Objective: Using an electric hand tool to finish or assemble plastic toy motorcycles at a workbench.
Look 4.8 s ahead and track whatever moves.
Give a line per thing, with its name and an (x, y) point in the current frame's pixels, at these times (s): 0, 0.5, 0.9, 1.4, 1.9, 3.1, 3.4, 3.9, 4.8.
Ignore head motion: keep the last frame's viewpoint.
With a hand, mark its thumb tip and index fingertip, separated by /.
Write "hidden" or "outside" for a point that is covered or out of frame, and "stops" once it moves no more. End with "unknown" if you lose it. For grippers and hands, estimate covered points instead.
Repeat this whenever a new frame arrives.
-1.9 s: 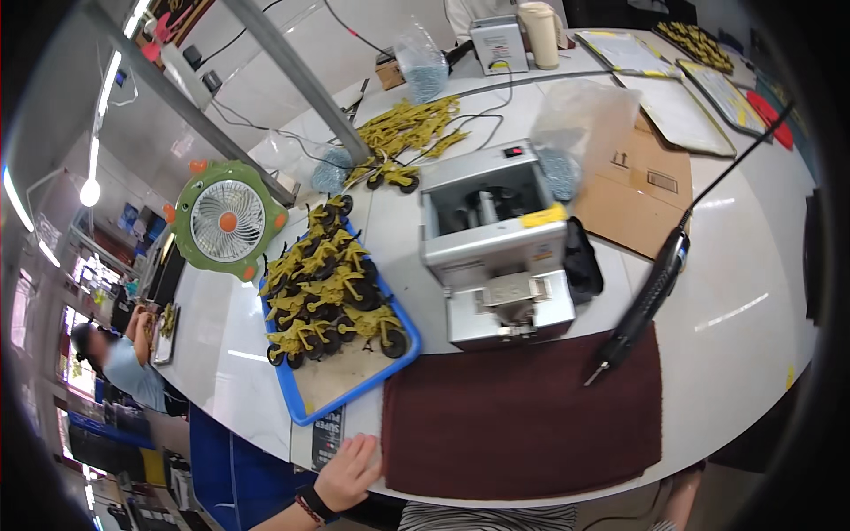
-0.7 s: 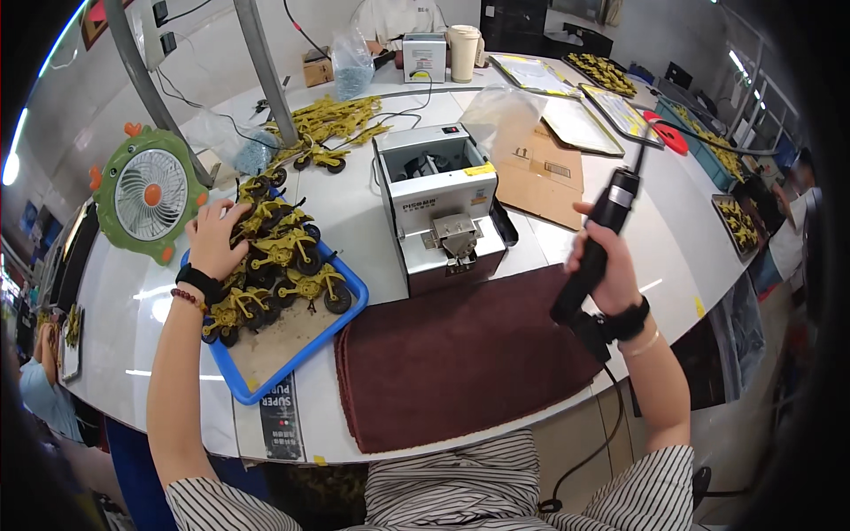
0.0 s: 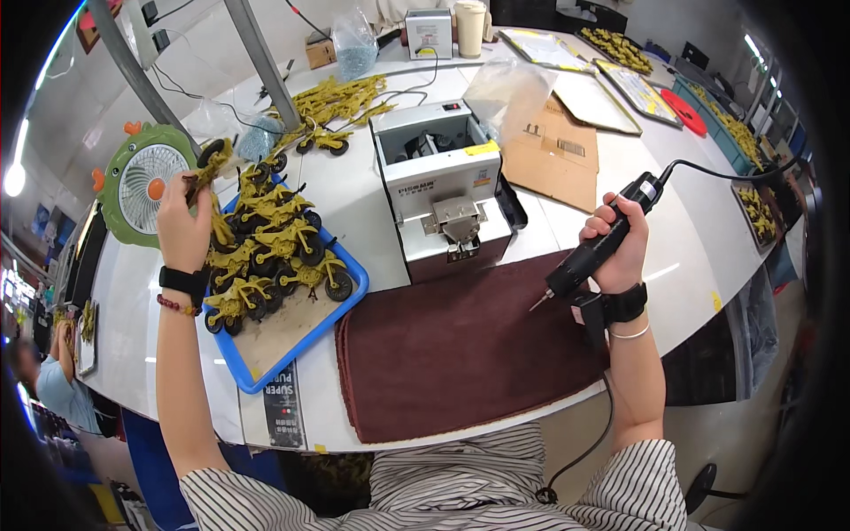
black electric screwdriver: (604, 239) (600, 251) (602, 256) (607, 254) (604, 256) (607, 250) (593, 251) (621, 235) (609, 240)
yellow toy motorcycle: (206, 169) (446, 326) (452, 326) (443, 313) (412, 312) stops
yellow toy motorcycle: (286, 240) (286, 240) (286, 240) (286, 240) (275, 240) (419, 369) stops
yellow toy motorcycle: (316, 273) (316, 273) (316, 273) (316, 273) (316, 273) (316, 273) (313, 272) (513, 291) (496, 292)
left hand: (203, 190)/(196, 179) (427, 362)/(431, 332) (425, 358)/(434, 325) (411, 328)/(408, 300) (258, 272)/(257, 241) (316, 276)/(314, 252) (312, 284)/(310, 257) (507, 310)/(500, 281) (286, 250)/(273, 220)
right hand: (620, 197)/(612, 197) (618, 203)/(603, 198) (621, 207)/(605, 202) (622, 207)/(606, 205) (623, 207)/(607, 203) (625, 206)/(609, 202) (597, 208)/(586, 208) (638, 195)/(625, 193) (627, 198)/(613, 194)

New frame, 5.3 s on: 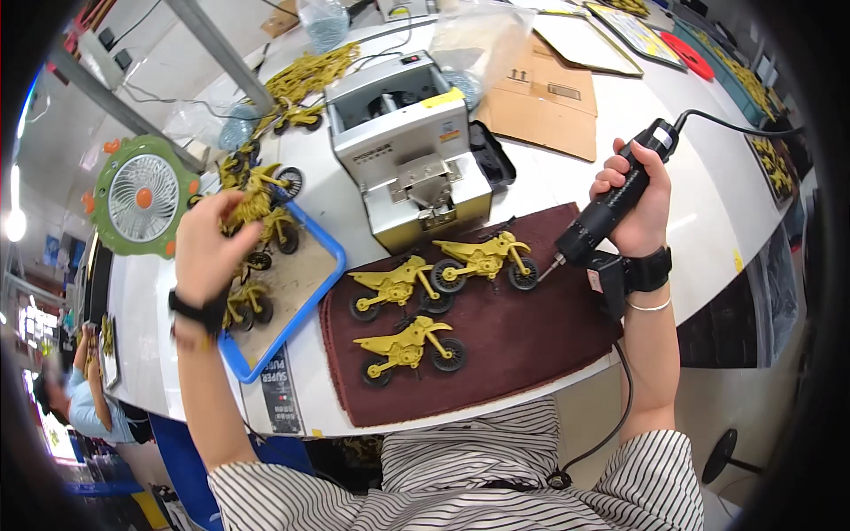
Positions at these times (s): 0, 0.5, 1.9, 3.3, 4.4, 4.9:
black electric screwdriver: (616, 194) (634, 191) (559, 239) (652, 247) (415, 99) (403, 130)
yellow toy motorcycle: (255, 200) (526, 312) (519, 322) stops
left hand: (258, 232)/(245, 202) (499, 345)/(494, 321) (519, 525)/(514, 514) (503, 358)/(522, 296) (508, 350)/(525, 302) (506, 351)/(523, 301)
right hand: (637, 147)/(621, 142) (657, 144)/(642, 141) (412, 464)/(380, 438) (637, 254)/(653, 212) (423, 35)/(426, 17) (427, 75)/(422, 59)

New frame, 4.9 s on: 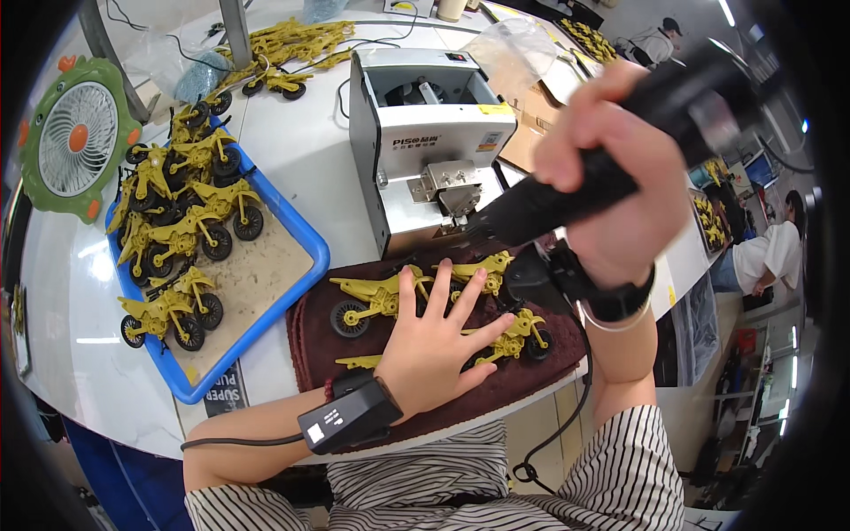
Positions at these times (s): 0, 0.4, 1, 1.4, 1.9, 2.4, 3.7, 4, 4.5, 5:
black electric screwdriver: (618, 157) (596, 136) (622, 226) (610, 231) (675, 218) (594, 136) (645, 158) (598, 132) (650, 211) (636, 239)
right hand: (609, 108)/(586, 83) (595, 88)/(584, 67) (615, 210)/(617, 183) (581, 226)/(593, 194) (721, 174)/(715, 143) (581, 92)/(571, 70) (675, 104)/(659, 78) (586, 88)/(576, 60) (654, 176)/(656, 148) (636, 221)/(641, 201)

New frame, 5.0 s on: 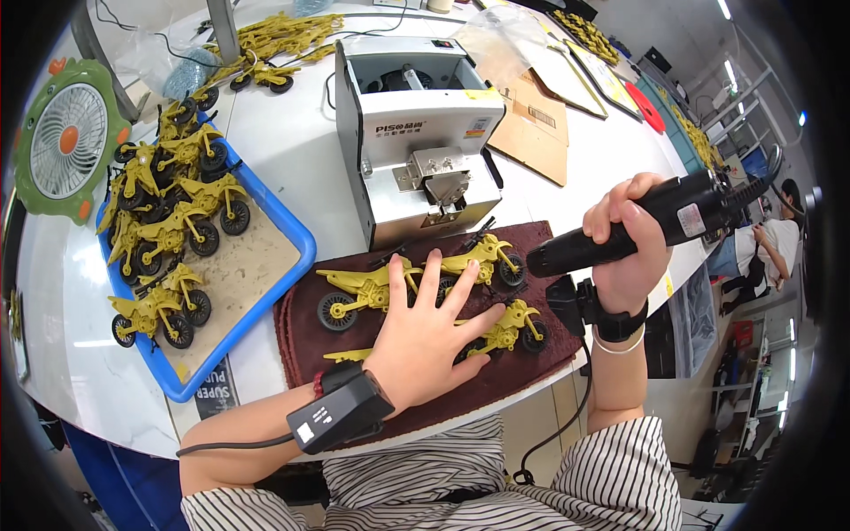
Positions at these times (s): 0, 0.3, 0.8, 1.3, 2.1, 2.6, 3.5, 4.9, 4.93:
black electric screwdriver: (631, 226) (625, 234) (635, 244) (605, 180) (580, 177) (602, 124) (580, 242) (557, 243) (559, 246)
left hand: (484, 355)/(500, 309) (484, 356)/(500, 310) (482, 351)/(494, 305) (484, 355)/(498, 308) (483, 353)/(497, 306) (523, 379)/(536, 302) (527, 377)/(520, 316) stops
right hand: (630, 208)/(635, 188) (607, 223)/(625, 197) (655, 247)/(671, 224) (590, 157)/(593, 141) (549, 167)/(558, 142) (603, 82)/(591, 58) (560, 250)/(574, 200) (538, 280)/(549, 231) (539, 278)/(550, 230)

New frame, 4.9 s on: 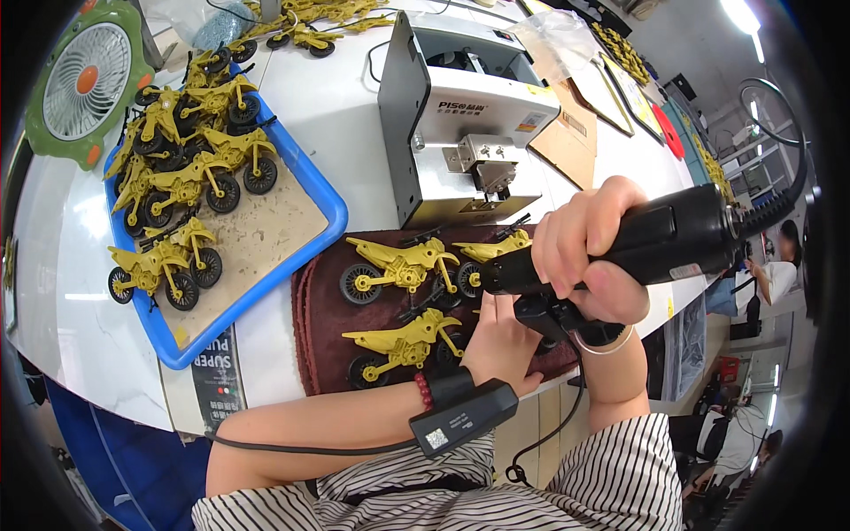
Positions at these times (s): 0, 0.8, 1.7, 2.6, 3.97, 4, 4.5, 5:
black electric screwdriver: (611, 246) (661, 261) (643, 142) (598, 183) (649, 125) (648, 123) (709, 295) (662, 346)
left hand: (535, 373)/(531, 313) (531, 370)/(537, 293) (535, 368)/(546, 289) (536, 369)/(540, 307) (535, 358)/(548, 283) (535, 359)/(549, 284) (504, 358)/(514, 306) (498, 348)/(496, 315)
right hand: (591, 274)/(602, 230) (703, 276)/(710, 221) (641, 113)/(631, 94) (581, 168)/(587, 134) (662, 93)/(644, 71) (656, 93)/(639, 72) (744, 295)/(746, 271) (660, 369)/(677, 332)

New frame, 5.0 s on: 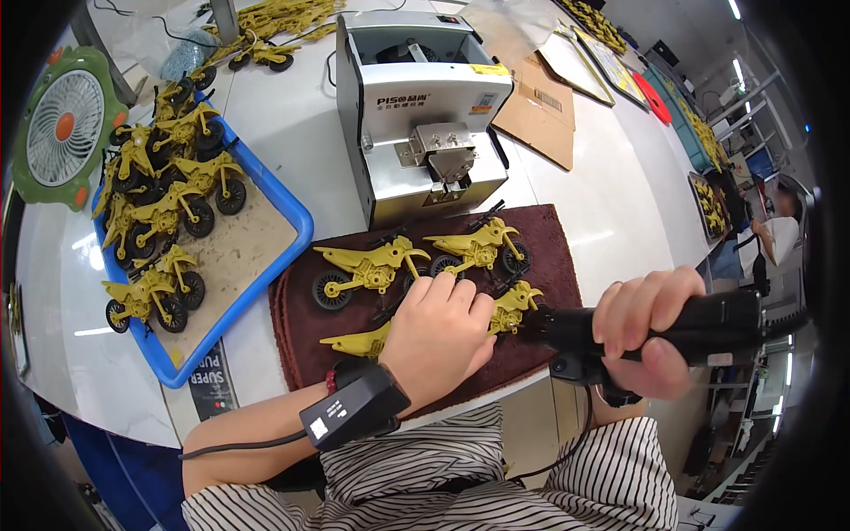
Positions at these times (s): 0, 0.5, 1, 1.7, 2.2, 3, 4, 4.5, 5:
black electric screwdriver: (651, 329) (631, 334) (623, 335) (623, 342) (617, 355) (588, 83) (662, 296) (635, 287) (702, 216)
right hand: (650, 356)/(668, 313) (631, 363)/(654, 325) (622, 367)/(648, 329) (629, 379)/(658, 344) (638, 396)/(677, 364) (603, 15)/(579, 25) (678, 301)/(689, 264) (618, 285)/(637, 262) (795, 215)/(794, 182)

